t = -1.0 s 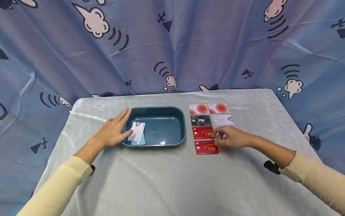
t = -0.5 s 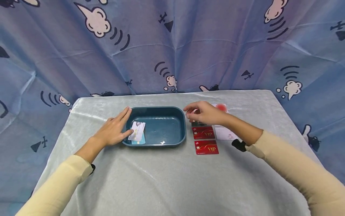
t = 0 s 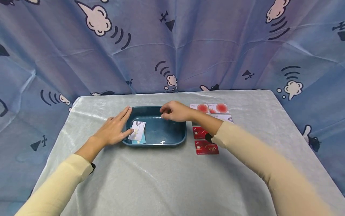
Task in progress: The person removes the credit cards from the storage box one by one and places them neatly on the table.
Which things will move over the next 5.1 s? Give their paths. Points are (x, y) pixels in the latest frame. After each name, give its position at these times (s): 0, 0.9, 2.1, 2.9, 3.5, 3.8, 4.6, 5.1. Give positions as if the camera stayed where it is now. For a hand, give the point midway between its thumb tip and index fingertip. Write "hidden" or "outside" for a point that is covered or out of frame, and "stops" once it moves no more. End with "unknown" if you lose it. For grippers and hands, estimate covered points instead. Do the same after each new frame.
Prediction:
white VIP card: (137, 131) (137, 131) (138, 135) (140, 134) (144, 134) (145, 134) (164, 131) (180, 122)
right hand: (166, 115) (146, 119) (142, 126) (145, 128) (151, 126) (153, 126) (171, 124) (188, 117)

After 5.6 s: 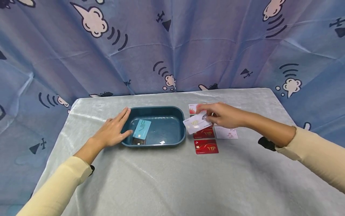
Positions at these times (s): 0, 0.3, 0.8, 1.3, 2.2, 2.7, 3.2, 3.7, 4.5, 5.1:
white VIP card: (197, 122) (210, 124) (224, 134) (233, 142) (231, 145) stops
right hand: (206, 117) (219, 119) (233, 130) (242, 137) (240, 142) (235, 126) (204, 107) (175, 107) (154, 115) (148, 119)

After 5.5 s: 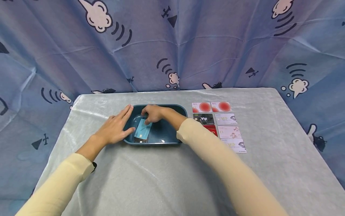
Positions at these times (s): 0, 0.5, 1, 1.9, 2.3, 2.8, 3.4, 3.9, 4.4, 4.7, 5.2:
light blue VIP card: (143, 129) (141, 133) (140, 133) (140, 132) (142, 132) (152, 132) (164, 122) (181, 128) (198, 145) (207, 152) (213, 161)
right hand: (150, 120) (146, 124) (146, 125) (148, 123) (150, 123) (159, 125) (174, 117) (194, 123) (211, 139) (219, 147) (225, 156)

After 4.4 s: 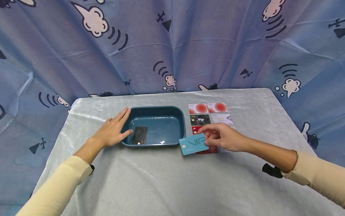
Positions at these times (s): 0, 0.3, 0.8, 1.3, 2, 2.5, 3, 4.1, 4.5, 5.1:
light blue VIP card: (194, 144) (202, 151) (209, 160) (209, 161) (204, 161) stops
right hand: (207, 139) (215, 146) (221, 156) (221, 159) (216, 142) (190, 108) (167, 101) (145, 120) (144, 123) (144, 126)

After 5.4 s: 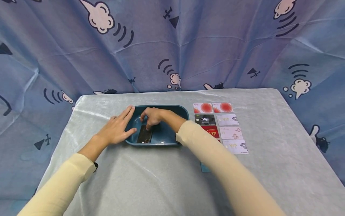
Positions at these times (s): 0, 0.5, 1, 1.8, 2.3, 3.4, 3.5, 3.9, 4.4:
black VIP card: (145, 134) (146, 133) (149, 132) (166, 131) (181, 123) (229, 147) (233, 151) (239, 159) (241, 163)
right hand: (150, 126) (153, 124) (157, 124) (173, 125) (192, 117) (243, 143) (245, 146) (251, 153) (253, 158)

